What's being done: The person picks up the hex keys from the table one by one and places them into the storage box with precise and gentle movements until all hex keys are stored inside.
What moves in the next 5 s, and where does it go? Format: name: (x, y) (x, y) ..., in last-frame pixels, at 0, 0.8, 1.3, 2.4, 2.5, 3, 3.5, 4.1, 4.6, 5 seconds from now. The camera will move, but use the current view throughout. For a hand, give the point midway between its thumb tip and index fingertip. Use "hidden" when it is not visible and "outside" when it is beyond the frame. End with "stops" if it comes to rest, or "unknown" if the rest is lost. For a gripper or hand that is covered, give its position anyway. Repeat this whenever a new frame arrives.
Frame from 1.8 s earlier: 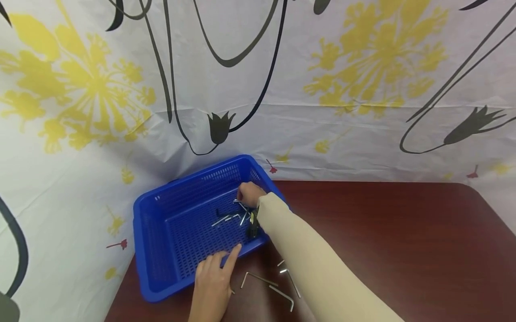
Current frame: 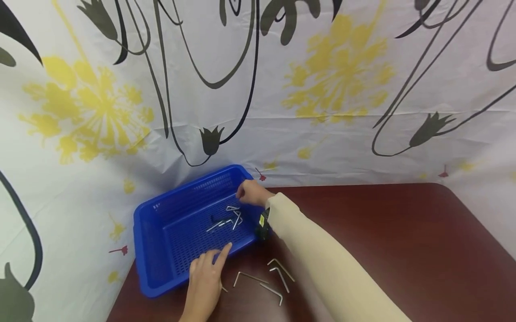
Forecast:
long silver hex key: (252, 277) (252, 277) (252, 277) (253, 278) (252, 278) (254, 282) (253, 273) (237, 251) (225, 235) (218, 224)

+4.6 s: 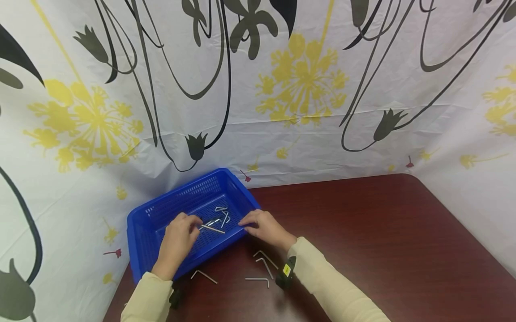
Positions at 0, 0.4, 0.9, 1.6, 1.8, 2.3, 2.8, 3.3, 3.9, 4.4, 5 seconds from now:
long silver hex key: (210, 228) (205, 220) (199, 212) (204, 214) (205, 217) (207, 223) stops
left hand: (202, 226) (199, 218) (194, 209) (198, 211) (200, 214) (201, 224) (201, 225) (202, 225) (202, 227) (201, 221) (202, 215)

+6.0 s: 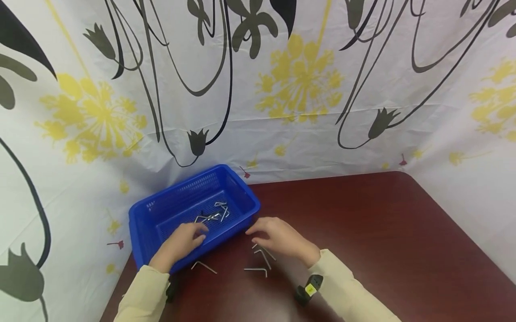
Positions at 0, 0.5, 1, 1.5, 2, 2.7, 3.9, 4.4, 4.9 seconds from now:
silver hex key: (256, 269) (256, 269) (256, 269) (252, 267) (252, 268) (249, 249) (237, 210) (232, 205) (227, 202)
right hand: (253, 238) (257, 250) (259, 266) (261, 268) (262, 268) (259, 251) (248, 212) (242, 206) (238, 203)

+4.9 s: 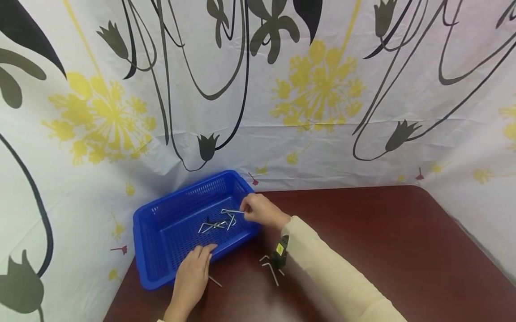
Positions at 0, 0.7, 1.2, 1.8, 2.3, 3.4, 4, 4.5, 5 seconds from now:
silver hex key: (237, 211) (230, 208) (228, 208) (227, 210) (227, 213) stops
right hand: (248, 213) (237, 208) (238, 209) (235, 210) (235, 212) (235, 215) (235, 212) (238, 209) (249, 211)

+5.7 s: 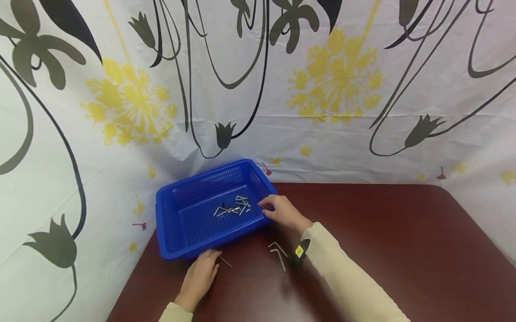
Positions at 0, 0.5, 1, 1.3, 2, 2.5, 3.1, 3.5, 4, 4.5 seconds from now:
long silver hex key: (224, 261) (226, 261) (225, 262) (227, 267) (234, 259) (231, 245) (225, 234) (223, 227) (220, 218) (217, 210)
left hand: (223, 258) (221, 260) (220, 265) (220, 269) (227, 259) (223, 246) (218, 234) (216, 228) (214, 218) (211, 210)

